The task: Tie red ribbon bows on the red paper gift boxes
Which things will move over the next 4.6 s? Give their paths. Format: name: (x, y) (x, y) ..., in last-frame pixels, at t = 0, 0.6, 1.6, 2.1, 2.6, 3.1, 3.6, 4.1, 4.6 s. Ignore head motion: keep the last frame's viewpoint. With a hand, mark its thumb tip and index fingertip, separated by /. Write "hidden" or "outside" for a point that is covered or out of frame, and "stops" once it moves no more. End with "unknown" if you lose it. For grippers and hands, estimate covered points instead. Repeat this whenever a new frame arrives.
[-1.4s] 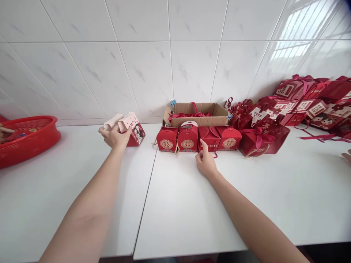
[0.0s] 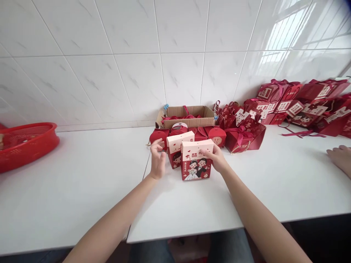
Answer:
left hand: (163, 151)/(162, 147) (173, 116)/(175, 113) (194, 112)/(191, 114) (190, 93)/(183, 100) (191, 96)/(187, 102) unknown
right hand: (203, 148)/(200, 147) (210, 140)/(202, 148) (202, 142)/(200, 151) (203, 142)/(201, 151) (203, 141)/(201, 151) (203, 141)/(200, 150) stops

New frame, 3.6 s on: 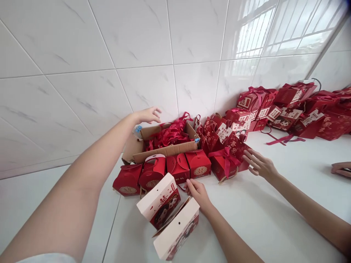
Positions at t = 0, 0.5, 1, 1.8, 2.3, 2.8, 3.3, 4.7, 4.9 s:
red and cream gift box with two cartoon faces: (160, 202) (160, 202) (160, 202) (160, 202) (160, 202) (160, 202) (160, 202) (167, 202) (166, 201)
dark red ribbon strap: hidden hidden (175, 135) (78, 221) (131, 215) (147, 191) (154, 192) (165, 178) (164, 179)
left hand: (161, 126)/(162, 116) (170, 142)/(170, 140) (175, 139)/(173, 138) (70, 193)/(33, 178) (127, 198)/(117, 195) (142, 194)/(123, 186) (151, 205)/(154, 210) (157, 204)/(159, 193) (155, 202)/(159, 188)
right hand: (187, 180)/(186, 191) (187, 181)/(186, 191) (186, 181)/(186, 191) (204, 164)/(198, 169) (148, 207)/(135, 194) (156, 198)/(145, 198) (161, 197)/(147, 200) (172, 181)/(168, 184) (169, 182)/(166, 183)

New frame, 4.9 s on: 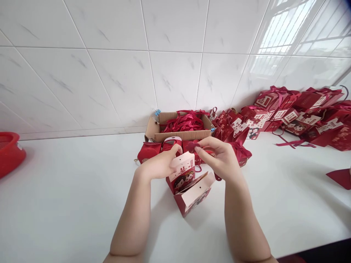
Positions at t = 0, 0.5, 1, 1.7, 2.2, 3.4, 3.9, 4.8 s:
red and cream gift box with two cartoon faces: (182, 172) (181, 175) (177, 170) (179, 170) (179, 167) (186, 162) (187, 160) (183, 163)
dark red ribbon strap: (194, 147) (190, 169) (200, 146) (194, 148) hidden (196, 142) (207, 146) (203, 145)
left hand: (177, 169)/(179, 159) (174, 167)/(173, 164) (173, 152)/(175, 158) (176, 149)/(175, 156) (179, 147)/(178, 151) (186, 147)/(189, 146) (182, 142)/(184, 141) (183, 147)/(189, 137)
right hand: (198, 149)/(195, 150) (190, 168)/(189, 170) (200, 145)/(197, 145) (189, 148)/(190, 155) unknown

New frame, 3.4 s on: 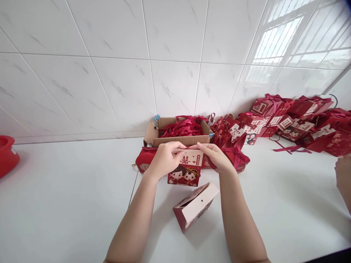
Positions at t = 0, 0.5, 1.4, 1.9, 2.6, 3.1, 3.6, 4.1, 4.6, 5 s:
red and cream gift box with two cartoon faces: (185, 167) (186, 165) (182, 168) (183, 171) (184, 173) (186, 174) (187, 173) (184, 173) (183, 176) (190, 169)
dark red ribbon strap: (195, 147) (206, 151) (201, 150) (192, 146) (191, 146) (193, 145) (193, 145) (193, 150) (193, 148) (192, 142)
left hand: (185, 152)/(188, 151) (182, 147)/(183, 146) (182, 152)/(188, 142) (184, 151)/(187, 144) (185, 153)/(188, 146) (187, 153)/(189, 145) (185, 154)/(188, 147) (185, 157)/(183, 151) (188, 158)/(184, 152) (186, 150)/(183, 142)
right hand: (197, 144)/(190, 152) (204, 143)/(200, 145) (203, 148)/(204, 143) (192, 150)/(202, 148) (193, 151)/(198, 146) (192, 151)/(190, 140) (192, 152)/(190, 139) (190, 158)/(190, 141) (190, 155)/(192, 142) (191, 150)/(190, 142)

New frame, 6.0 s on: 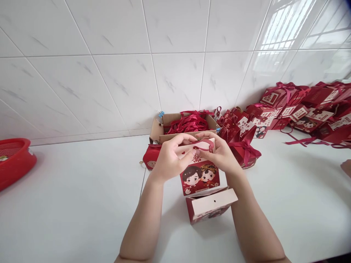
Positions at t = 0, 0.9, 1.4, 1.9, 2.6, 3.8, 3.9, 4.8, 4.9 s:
red and cream gift box with two cartoon faces: (200, 169) (199, 168) (200, 172) (197, 170) (195, 166) (262, 150) (262, 150) (262, 147) (263, 147)
dark red ribbon strap: (205, 145) (206, 143) (204, 144) (202, 142) (196, 141) hidden hidden hidden hidden
left hand: (196, 149)/(197, 143) (196, 150)/(192, 133) (201, 155)/(199, 143) (201, 153)/(198, 142) (192, 147)/(192, 128) (166, 135)/(145, 108) (166, 136)/(147, 108) (147, 156)/(123, 117) (146, 154)/(124, 120)
right hand: (196, 151)/(197, 138) (203, 149)/(202, 141) (202, 146)/(203, 143) (202, 142)/(202, 144) (198, 150)/(197, 138) (260, 155)/(267, 151) unknown

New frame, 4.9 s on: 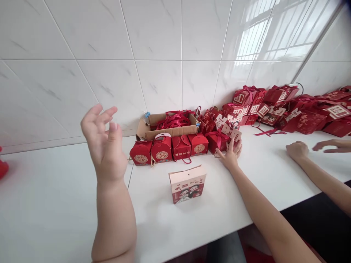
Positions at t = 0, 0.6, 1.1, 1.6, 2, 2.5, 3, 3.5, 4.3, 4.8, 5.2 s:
red and cream gift box with two cartoon faces: (233, 137) (238, 141) (273, 148) hidden hidden hidden hidden hidden hidden hidden hidden
red and cream gift box with bride and groom: (188, 185) (188, 185) (183, 184) (183, 185) (181, 191) (183, 193) (181, 192) (181, 193) (184, 185) (184, 182) (185, 180)
cardboard box of red ribbons: (168, 125) (168, 125) (168, 125) (168, 125) (168, 125) (168, 125) (168, 125) (173, 126) (173, 127) (176, 128) (176, 128)
left hand: (124, 127)/(109, 108) (145, 188)/(140, 182) (146, 189)/(143, 184) (170, 186)/(158, 157) (170, 181)/(169, 171) (171, 182)/(170, 184) (155, 137)/(157, 130) (152, 146)/(159, 142) (158, 139)/(158, 138) unknown
right hand: (215, 151)/(230, 139) (220, 153)/(228, 141) (187, 180)/(186, 170) (186, 177)/(188, 157) (184, 182)/(184, 165) (184, 186)/(182, 177) (184, 181)/(181, 183) (184, 182)/(182, 184) (190, 172)/(186, 172) stops

